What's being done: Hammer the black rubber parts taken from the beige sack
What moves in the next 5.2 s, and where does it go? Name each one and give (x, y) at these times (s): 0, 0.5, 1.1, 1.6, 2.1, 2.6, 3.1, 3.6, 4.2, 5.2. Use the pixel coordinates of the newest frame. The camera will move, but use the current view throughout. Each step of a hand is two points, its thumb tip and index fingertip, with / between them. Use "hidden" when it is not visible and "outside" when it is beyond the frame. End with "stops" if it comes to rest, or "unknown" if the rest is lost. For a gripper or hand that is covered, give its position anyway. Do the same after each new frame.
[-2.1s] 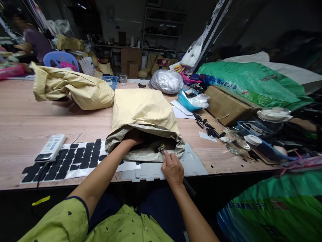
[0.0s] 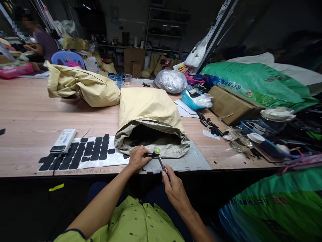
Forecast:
small hammer with yellow-taped head: (163, 166) (158, 167) (171, 163) (171, 162) (170, 161) (170, 162) (173, 162) (163, 165) (162, 163) (173, 162)
black rubber part: (150, 155) (151, 155) (153, 165) hidden hidden hidden hidden hidden hidden hidden
black rubber part: hidden hidden hidden hidden hidden (140, 144) (152, 152) (150, 151) (150, 152) hidden
left hand: (150, 157)/(151, 154) (150, 157)/(151, 155) (152, 169)/(152, 164) (140, 186)/(141, 186) (138, 149)/(140, 144) (139, 147)/(139, 145) (150, 154)/(150, 152) (150, 154)/(151, 151) (150, 154)/(151, 152) (140, 186)/(142, 183)
right hand: (164, 172)/(161, 164) (160, 173)/(157, 165) (172, 167)/(171, 158) (172, 169)/(172, 158) (171, 169)/(171, 158) (171, 169)/(171, 158) (173, 169)/(172, 159) (165, 172)/(162, 159) (164, 169)/(162, 158) (173, 168)/(175, 158)

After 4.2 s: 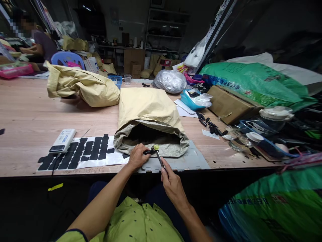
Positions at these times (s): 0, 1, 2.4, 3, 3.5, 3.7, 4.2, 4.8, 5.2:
small hammer with yellow-taped head: (161, 162) (172, 161) (172, 160) (163, 164) (161, 162) (159, 164) (170, 161) stops
left hand: (149, 154)/(150, 151) (139, 186)/(141, 183) (150, 153)/(150, 150) (150, 153)/(150, 150) (150, 154)/(151, 150) (149, 154)/(151, 150) (149, 153)/(151, 150) (148, 148)/(147, 154) (148, 148)/(146, 154)
right hand: (163, 169)/(161, 158) (173, 168)/(174, 158) (173, 168)/(174, 158) (165, 172)/(165, 161) (163, 171)/(162, 160) (160, 173)/(159, 161) (171, 168)/(171, 158) stops

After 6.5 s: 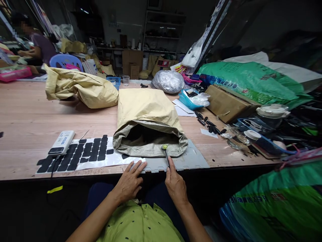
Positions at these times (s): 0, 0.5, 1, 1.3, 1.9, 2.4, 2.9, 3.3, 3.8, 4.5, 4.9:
small hammer with yellow-taped head: (168, 161) (167, 160) (166, 160) (167, 161) (165, 163) (162, 164) (164, 161) (167, 161) stops
left hand: (140, 189)/(141, 185) (143, 141)/(143, 142) (146, 138)/(144, 140) (150, 153)/(150, 150) (151, 154)/(150, 152) (151, 153)/(150, 152) (150, 154)/(150, 151) (147, 149)/(147, 153) (147, 148)/(145, 155) (149, 153)/(148, 157) (140, 189)/(141, 187)
right hand: (168, 169)/(170, 158) (169, 169)/(169, 157) (168, 169)/(169, 157) (168, 169)/(169, 157) (166, 170)/(166, 160) (163, 171)/(163, 161) (164, 169)/(165, 159) (167, 169)/(169, 158) stops

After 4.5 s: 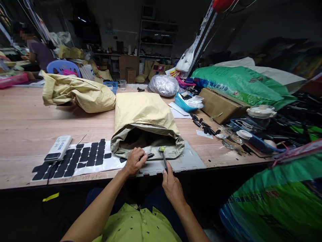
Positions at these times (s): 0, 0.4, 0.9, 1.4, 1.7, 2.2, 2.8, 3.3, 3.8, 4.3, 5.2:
black rubber part: hidden hidden hidden hidden (147, 156) (147, 154) (147, 154) (147, 153) (143, 148) (143, 148) hidden
left hand: (147, 156)/(146, 160) (138, 193)/(140, 190) (148, 159)/(148, 158) unknown
right hand: (165, 171)/(167, 162) (164, 171)/(166, 162) (164, 171)/(166, 162) (164, 171)/(166, 162) (165, 171)/(166, 161) (165, 174)/(167, 163) (161, 176)/(160, 164) (165, 172)/(166, 161) (167, 171)/(169, 160) stops

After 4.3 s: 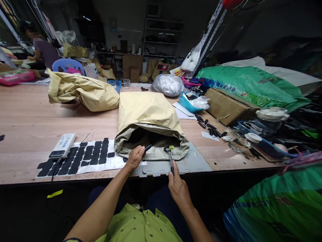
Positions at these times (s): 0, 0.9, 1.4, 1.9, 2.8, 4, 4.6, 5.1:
small hammer with yellow-taped head: (171, 163) (171, 164) (171, 163) (171, 162) (165, 167) (170, 162) stops
black rubber part: hidden hidden hidden hidden (152, 155) (152, 153) (152, 161) hidden
left hand: (144, 146)/(145, 156) (140, 192)/(141, 187) (152, 156)/(151, 157) unknown
right hand: (171, 172)/(174, 162) (171, 172)/(173, 163) (170, 172)/(173, 163) (170, 172)/(173, 163) (167, 178)/(167, 168) (171, 171)/(173, 162) stops

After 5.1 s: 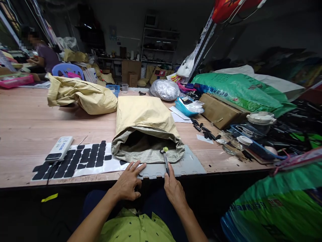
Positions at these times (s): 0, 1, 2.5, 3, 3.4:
small hammer with yellow-taped head: (167, 164) (166, 164) (155, 171) (169, 163) (168, 163)
left hand: (138, 196)/(139, 191) (153, 142)/(151, 143) (149, 159)/(149, 156) (148, 156)/(148, 156) (146, 152)/(145, 159)
right hand: (167, 173)/(169, 164) (167, 174)/(168, 164) (158, 182)/(157, 172) (170, 173)/(171, 163) (169, 174)/(172, 164)

